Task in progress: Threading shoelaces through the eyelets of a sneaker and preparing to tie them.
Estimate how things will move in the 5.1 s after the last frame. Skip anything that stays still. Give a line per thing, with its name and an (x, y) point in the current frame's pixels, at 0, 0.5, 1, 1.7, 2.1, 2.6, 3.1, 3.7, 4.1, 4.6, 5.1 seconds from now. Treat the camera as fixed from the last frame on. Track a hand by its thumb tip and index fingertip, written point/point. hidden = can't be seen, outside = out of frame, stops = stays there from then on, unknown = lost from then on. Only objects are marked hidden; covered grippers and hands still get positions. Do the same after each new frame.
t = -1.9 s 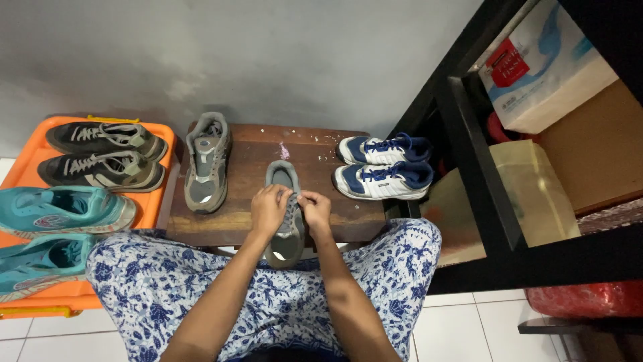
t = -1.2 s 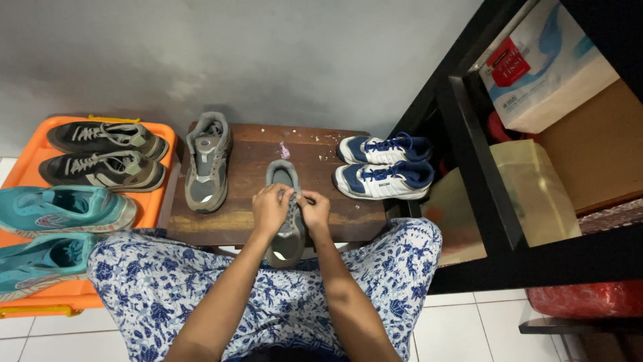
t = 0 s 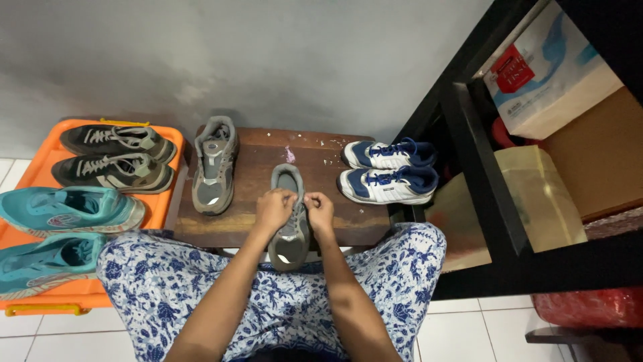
left hand: (293, 198)/(294, 199) (288, 198)/(290, 200) (285, 201)/(282, 201) (283, 202)/(280, 202) (283, 202)/(280, 201) (285, 203)/(282, 201) (285, 208)/(282, 199) (292, 210)/(292, 196) (287, 209)/(292, 199) (276, 193)/(281, 189) (259, 185)/(267, 183)
right hand: (307, 198)/(306, 195) (333, 191)/(330, 190) (308, 199)/(309, 194) (327, 188)/(326, 194) (309, 190)/(320, 187) (313, 197)/(315, 199) (308, 199)/(310, 201) (296, 205)/(298, 203) (296, 205)/(291, 201) (293, 203)/(293, 199) (297, 202)/(301, 204)

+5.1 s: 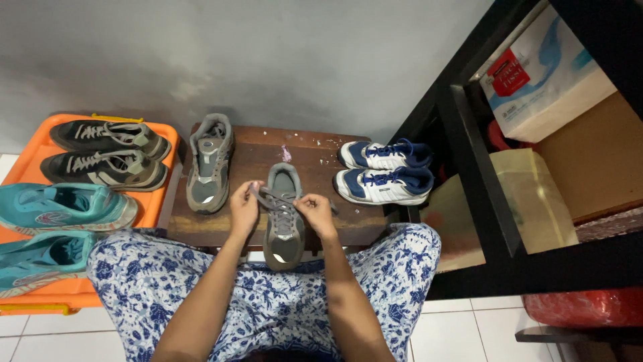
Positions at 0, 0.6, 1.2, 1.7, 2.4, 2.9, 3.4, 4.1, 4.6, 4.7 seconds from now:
left hand: (255, 184)/(263, 183) (267, 188)/(272, 187) (269, 190)/(269, 197) (286, 208)/(282, 213) (269, 203)/(265, 199) (271, 203)/(265, 199) (268, 203)/(265, 197) (268, 201)/(263, 197) (264, 199)/(263, 195) (258, 197)/(259, 196)
right hand: (294, 202)/(297, 204) (280, 207)/(283, 200) (303, 212)/(305, 211) (279, 203)/(285, 201) (283, 195)/(282, 195) (281, 197)/(278, 197) stops

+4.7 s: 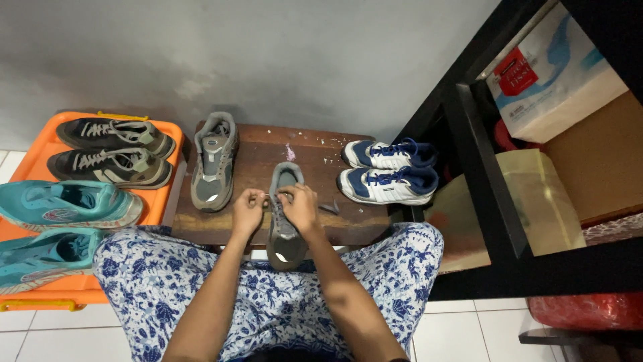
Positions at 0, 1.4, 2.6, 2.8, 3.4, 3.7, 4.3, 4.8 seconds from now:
right hand: (281, 197)/(279, 193) (303, 208)/(290, 193) (303, 202)/(294, 191) (301, 202)/(290, 192) (304, 198)/(301, 188) (306, 196)/(306, 192) stops

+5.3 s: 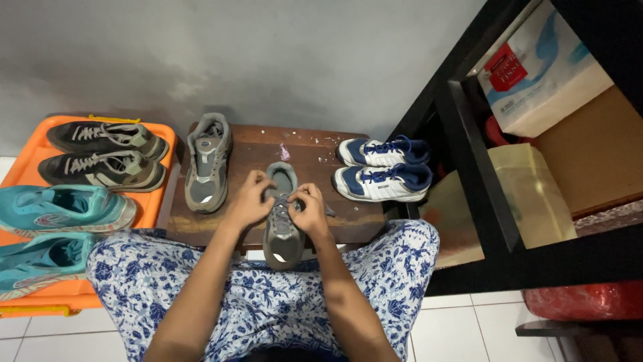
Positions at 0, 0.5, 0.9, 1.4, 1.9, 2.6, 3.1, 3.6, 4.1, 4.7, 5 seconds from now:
left hand: (271, 200)/(272, 188) (279, 202)/(275, 202) stops
right hand: (289, 206)/(290, 203) (291, 209)/(292, 205) (291, 208)/(292, 204) (291, 206)/(294, 203) (292, 210)/(294, 206) (293, 211)/(293, 207) (300, 203)/(298, 197) (290, 198)/(287, 193) (272, 199)/(275, 199) (277, 196)/(279, 194) (293, 195)/(298, 192)

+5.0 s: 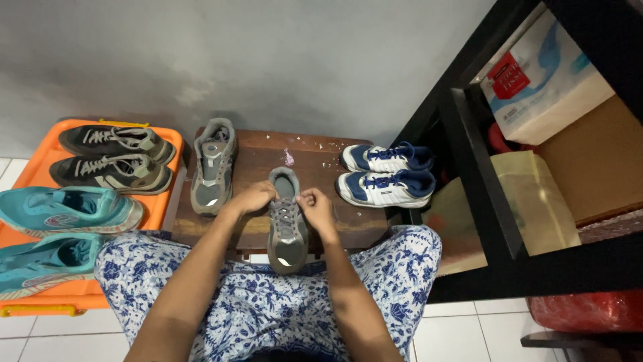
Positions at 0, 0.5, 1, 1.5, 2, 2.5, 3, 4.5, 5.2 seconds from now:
left hand: (273, 196)/(278, 203) (276, 207)/(278, 204) (278, 208)/(278, 206) (282, 210)/(278, 203) (276, 209)/(278, 203) (275, 201)/(278, 203) (266, 204)/(264, 211) (292, 229)/(290, 237) (298, 229)/(296, 233)
right hand: (297, 200)/(302, 197) (308, 194)/(310, 198) (307, 196)/(308, 200) (306, 196)/(308, 202) (305, 197)/(306, 201) (307, 196)/(307, 201) (307, 197)/(307, 201) (285, 216)/(287, 220) (285, 215)/(286, 219)

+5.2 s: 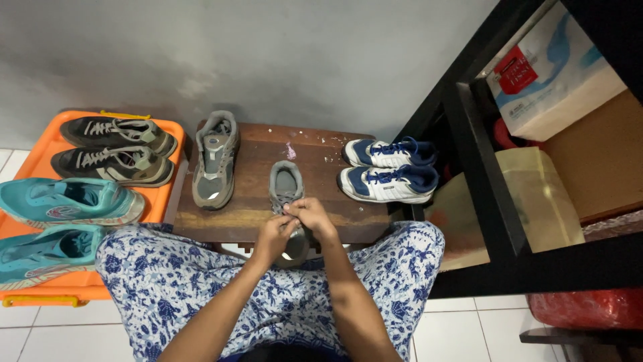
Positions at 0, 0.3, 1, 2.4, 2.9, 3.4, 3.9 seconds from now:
left hand: (299, 222)/(297, 227) (294, 215)/(294, 214) (291, 210)/(297, 216) (293, 180)/(297, 180) (276, 188)/(268, 184) (247, 179)/(242, 178) (233, 194)/(197, 179)
right hand: (287, 209)/(287, 212) (290, 199)/(291, 205) (295, 194)/(296, 203) (297, 191)/(296, 190) (295, 187)/(302, 184) (288, 234)/(310, 228) (291, 242)/(308, 235)

